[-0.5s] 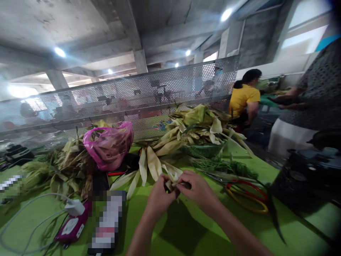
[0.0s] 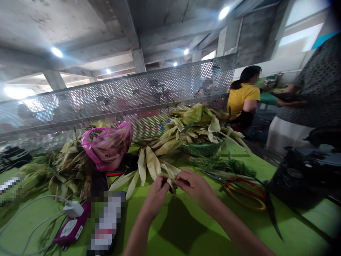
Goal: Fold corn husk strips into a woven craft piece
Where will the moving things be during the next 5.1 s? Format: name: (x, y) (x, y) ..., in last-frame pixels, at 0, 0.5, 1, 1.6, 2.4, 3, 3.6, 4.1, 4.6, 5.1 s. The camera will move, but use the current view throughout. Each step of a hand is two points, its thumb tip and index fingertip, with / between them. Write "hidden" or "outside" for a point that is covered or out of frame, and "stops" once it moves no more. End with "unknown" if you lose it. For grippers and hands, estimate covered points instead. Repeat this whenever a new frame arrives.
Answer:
folded corn husk strip piece: (170, 183) (170, 179) (170, 173) (158, 170) (175, 179) (181, 181) (172, 179) (168, 178) (173, 180) (171, 182)
left hand: (170, 182)/(170, 184) (171, 180)/(167, 181) (166, 175)/(167, 180) (151, 170)/(151, 170) (162, 179)/(161, 181) (186, 189)/(185, 181) (166, 176)/(165, 173) (168, 174)/(167, 176) (169, 175)/(171, 180) (182, 186)/(182, 191)
right hand: (175, 180)/(178, 187) (177, 180)/(173, 182) (179, 176)/(179, 172) (182, 173)/(184, 172) (177, 173)/(176, 173) (183, 167)/(177, 166) (184, 166)/(183, 172) (173, 175)/(177, 185) (174, 175)/(176, 180) (175, 178)/(178, 181)

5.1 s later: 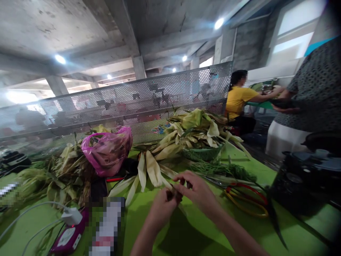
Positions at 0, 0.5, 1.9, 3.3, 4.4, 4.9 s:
folded corn husk strip piece: (171, 187) (181, 191) (167, 182) (177, 186) (186, 197) (169, 183)
left hand: (183, 192)/(182, 197) (187, 192)/(191, 201) (173, 184)/(171, 181) (183, 187)/(183, 190) (192, 198)/(195, 206) (173, 182)/(175, 189)
right hand: (175, 184)/(178, 186) (177, 177)/(176, 175) (175, 181)/(175, 192) (178, 176)/(178, 182) (173, 179)/(176, 183) (176, 179)/(177, 186)

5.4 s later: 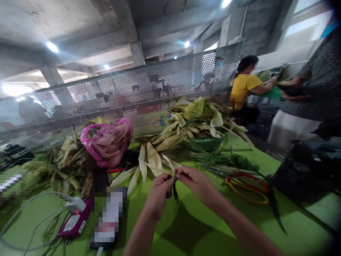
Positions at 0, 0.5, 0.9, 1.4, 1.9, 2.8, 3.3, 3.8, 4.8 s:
folded corn husk strip piece: (172, 175) (169, 172) (174, 176) (164, 170) (173, 174) (172, 169) (171, 169) (170, 170) (178, 173)
left hand: (175, 178)/(174, 179) (175, 173)/(174, 173) (177, 174)/(177, 180) (167, 168)/(166, 169) (172, 170)/(171, 175) (165, 168)/(170, 171) (161, 167)/(165, 170) (172, 172)/(167, 169) (177, 174)/(176, 180)
right hand: (176, 173)/(179, 181) (176, 170)/(175, 176) (175, 172)/(177, 173) (190, 158)/(188, 157) (176, 169)/(175, 171) (178, 168)/(177, 172) (179, 169)/(178, 172) (176, 171)/(176, 174) (179, 166)/(180, 171)

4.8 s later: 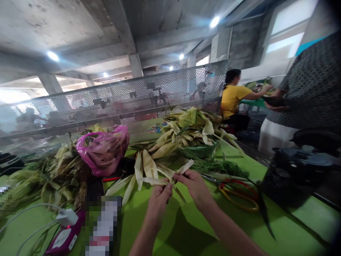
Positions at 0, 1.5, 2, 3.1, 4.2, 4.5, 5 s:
folded corn husk strip piece: (172, 181) (168, 184) (164, 182) (157, 179) (165, 181) (159, 183) (161, 179)
left hand: (171, 182)/(171, 188) (169, 181)/(171, 188) (161, 178)/(166, 189) (160, 176)/(159, 183) unknown
right hand: (173, 173)/(174, 178) (175, 177)/(176, 181) (172, 174)/(170, 176) (165, 184)/(170, 192) (163, 185)/(159, 176) (165, 186)/(163, 187) (171, 181)/(168, 182)

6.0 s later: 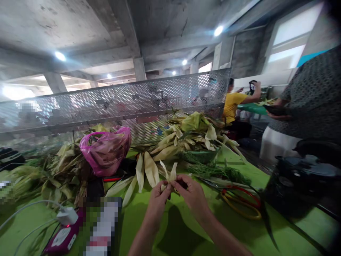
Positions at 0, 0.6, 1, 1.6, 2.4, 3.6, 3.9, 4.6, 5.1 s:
folded corn husk strip piece: (170, 181) (162, 181) (167, 187) (174, 190) (170, 191) (171, 198) (169, 198) (167, 199) (155, 182)
left hand: (173, 184)/(171, 188) (163, 180)/(161, 187) (174, 189)/(172, 193) (180, 195)/(174, 201) (175, 200)/(171, 201) (174, 207)/(170, 211) (175, 206)/(171, 210) (171, 209)/(171, 208) (155, 174)/(155, 175)
right hand: (172, 181)/(173, 184) (171, 182)/(168, 181) (172, 185)/(171, 184) (175, 178)/(173, 182) (175, 187)/(174, 186) (175, 193)/(174, 198) (176, 195)/(170, 199) (171, 203)/(165, 205) (163, 194)/(161, 195)

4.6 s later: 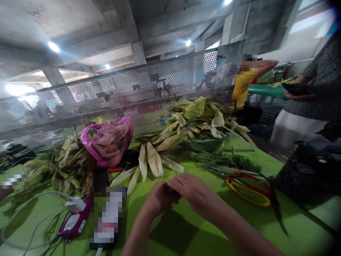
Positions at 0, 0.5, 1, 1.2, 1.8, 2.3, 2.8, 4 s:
folded corn husk strip piece: (170, 188) (157, 172) (157, 174) (156, 175) (172, 180) (183, 187) (161, 174) (176, 181)
left hand: (175, 198)/(175, 197) (157, 165)/(158, 166) (158, 164)/(161, 168) (156, 163)/(159, 168) (179, 180)/(175, 184) (192, 195)/(192, 199) (158, 165)/(169, 169) (185, 181)/(186, 190)
right hand: (174, 192)/(168, 195) (166, 184)/(164, 185) (167, 193)/(166, 196) (170, 199)/(170, 202) (179, 167)/(184, 175) (171, 172)/(172, 175) (168, 179)/(172, 185) (175, 173)/(175, 172)

